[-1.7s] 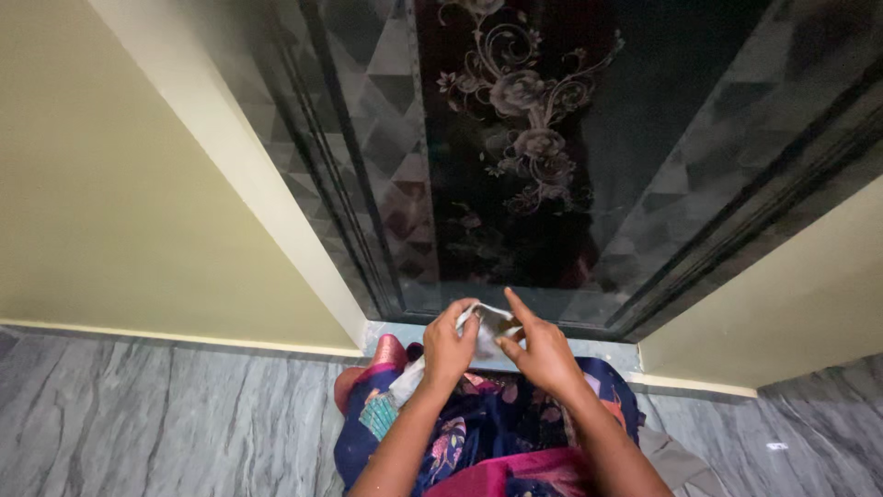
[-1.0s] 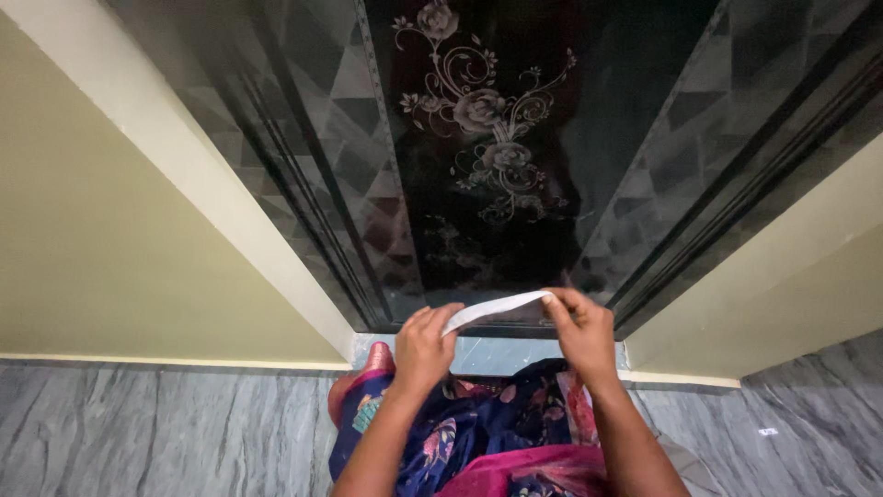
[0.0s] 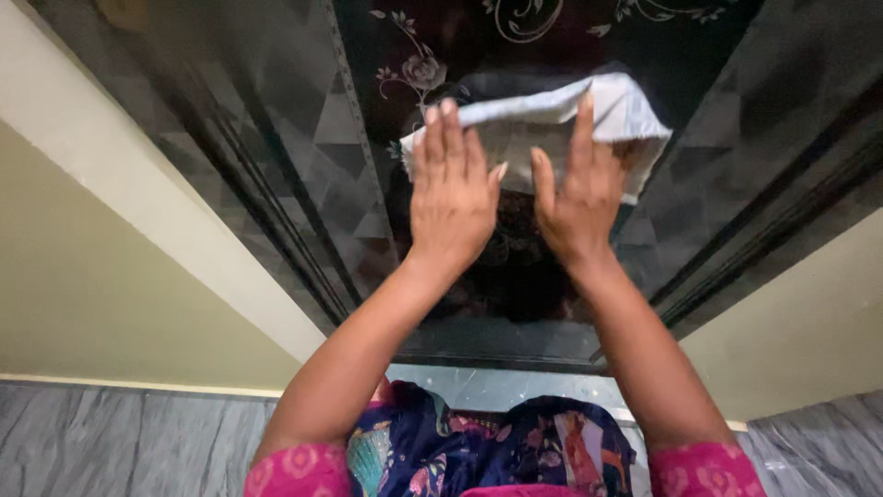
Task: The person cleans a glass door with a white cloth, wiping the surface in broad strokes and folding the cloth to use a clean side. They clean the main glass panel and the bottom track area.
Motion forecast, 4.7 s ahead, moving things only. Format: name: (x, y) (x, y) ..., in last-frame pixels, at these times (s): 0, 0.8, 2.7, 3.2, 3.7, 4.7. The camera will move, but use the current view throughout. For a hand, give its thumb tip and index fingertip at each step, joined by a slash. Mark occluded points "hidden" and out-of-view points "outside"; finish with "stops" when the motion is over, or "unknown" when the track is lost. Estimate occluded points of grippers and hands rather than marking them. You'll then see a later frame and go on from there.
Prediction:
white cloth: (531, 135) (527, 199) (474, 7) outside (396, 34) outside
left hand: (501, 167)/(466, 125) (504, 219)/(475, 182) (490, 40)/outside (453, 11)/outside (413, 69)/outside (609, 12)/outside
right hand: (537, 164)/(591, 116) (520, 214)/(556, 173) (474, 12)/outside outside unknown

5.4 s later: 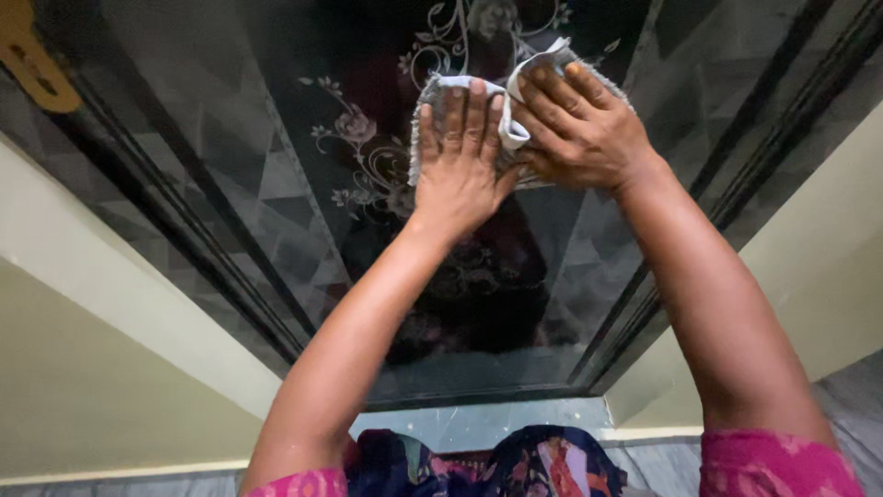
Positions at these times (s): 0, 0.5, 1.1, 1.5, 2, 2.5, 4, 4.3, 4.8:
white cloth: (513, 121) (663, 62) (603, 137) (534, 62) (493, 85) (499, 100) (502, 111) (504, 117) (499, 110)
left hand: (526, 164)/(498, 92) (648, 114)/(642, 29) (581, 179)/(600, 116) (521, 114)/(520, 30) (477, 121)/(455, 54) (482, 123)/(459, 59) (486, 138)/(465, 75) stops
right hand: (522, 142)/(512, 96) (667, 74)/outside (596, 150)/(632, 102) (534, 95)/(569, 25) (500, 103)/(527, 39) (512, 116)/(544, 48) (516, 134)/(553, 70) (509, 143)/(547, 80) (507, 131)/(552, 72)

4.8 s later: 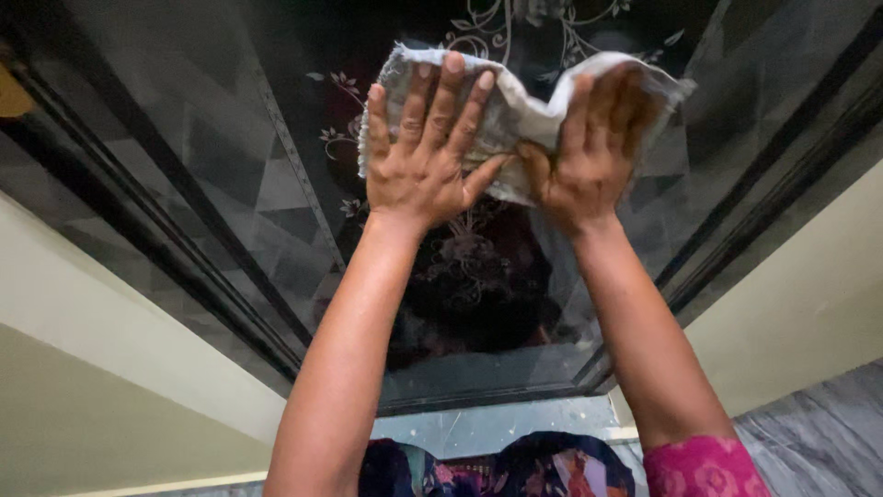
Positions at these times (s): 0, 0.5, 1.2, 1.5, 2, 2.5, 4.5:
white cloth: (519, 124) (520, 122) (505, 192) (492, 210) (486, 239) (489, 148) outside
left hand: (500, 157)/(484, 84) (506, 154)/(489, 77) (492, 222)/(479, 163) (484, 240)/(462, 189) (484, 275)/(452, 219) (485, 165)/(446, 93) outside
right hand: (523, 149)/(589, 84) (523, 146)/(588, 74) (505, 207)/(549, 140) (497, 224)/(528, 163) (494, 249)/(507, 196) (494, 168)/(537, 91) unknown

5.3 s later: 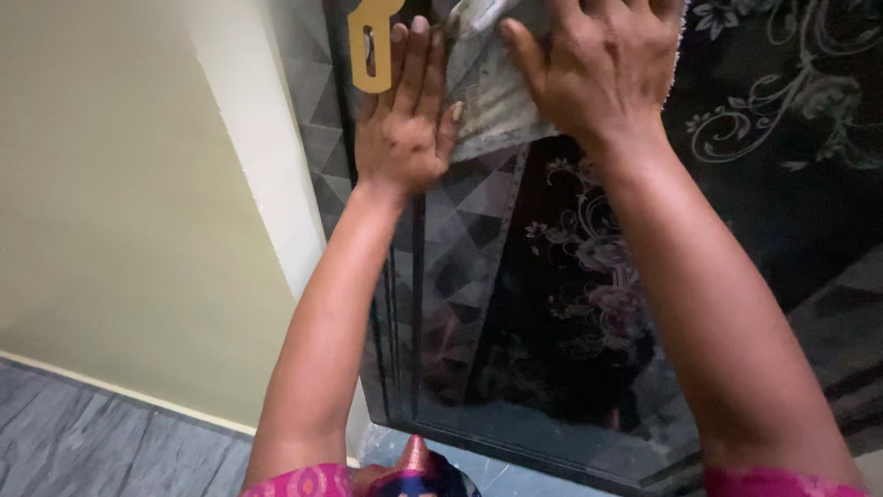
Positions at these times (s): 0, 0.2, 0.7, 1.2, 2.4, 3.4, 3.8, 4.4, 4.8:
white cloth: (508, 83) (492, 111) (479, 174) (529, 187) (627, 162) (723, 187) (712, 213) outside outside
left hand: (455, 99)/(440, 38) (451, 132)/(425, 75) (452, 206)/(416, 162) (500, 201)/(490, 170) (565, 199)/(582, 149) (703, 219)/(693, 153) (687, 253)/(684, 200) (814, 239)/(861, 151) (862, 227)/outside
right hand: (528, 45)/outside (512, 81)/(532, 9) (470, 179)/(480, 106) (535, 210)/(519, 151) (633, 172)/(694, 97) (731, 199)/(812, 129) (710, 235)/(759, 180) (853, 202)/outside outside

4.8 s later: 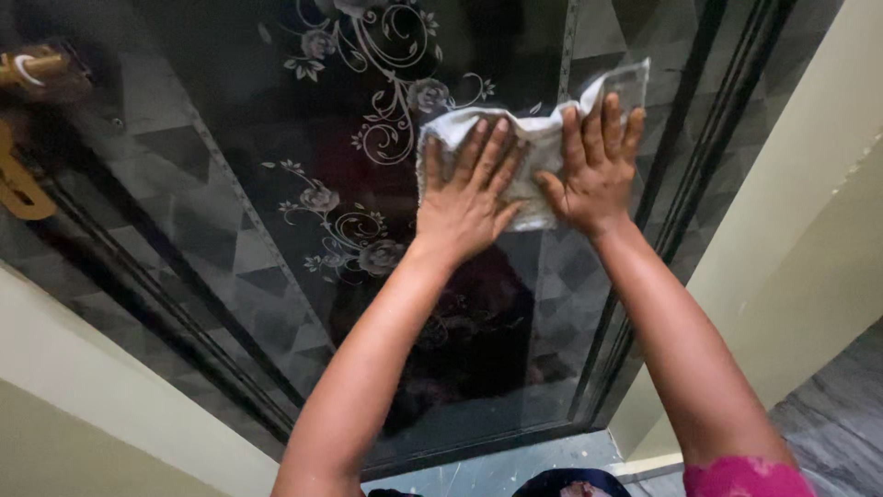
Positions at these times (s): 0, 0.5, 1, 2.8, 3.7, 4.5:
white cloth: (535, 155) (537, 166) (579, 115) (726, 13) (708, 116) (679, 191)
left hand: (523, 206)/(522, 143) (528, 224)/(533, 163) (569, 187)/(582, 100) (714, 69)/outside (681, 180)/(713, 96) (662, 240)/(687, 177)
right hand: (535, 172)/(566, 110) (544, 195)/(544, 148) (575, 149)/(578, 79) outside (736, 95)/(769, 49) (698, 181)/(727, 147)

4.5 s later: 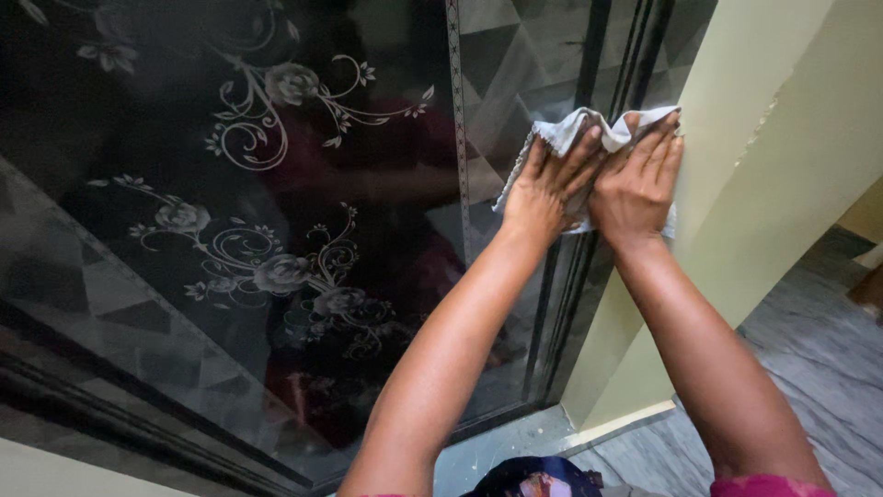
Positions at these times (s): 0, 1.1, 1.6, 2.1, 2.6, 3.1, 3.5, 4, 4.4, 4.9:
white cloth: (600, 163) (586, 215) (578, 239) (567, 254) (546, 254) (533, 257) (532, 289) (526, 320) (521, 345) (530, 336)
left hand: (583, 212)/(607, 148) (562, 262)/(590, 207) (551, 275)/(581, 235) (543, 286)/(574, 253) (521, 283)/(549, 242) (520, 285)/(537, 234) (523, 312)/(540, 273) (516, 341)/(539, 310) (503, 365)/(530, 336) (513, 352)/(532, 322)
right hand: (619, 152)/(645, 118) (602, 209)/(622, 175) (590, 235)/(608, 204) (579, 253)/(594, 222) (548, 266)/(585, 214) (528, 279)/(571, 232) (528, 309)/(564, 270) (524, 339)/(563, 310) (519, 357)/(553, 331) (531, 352)/(576, 324)

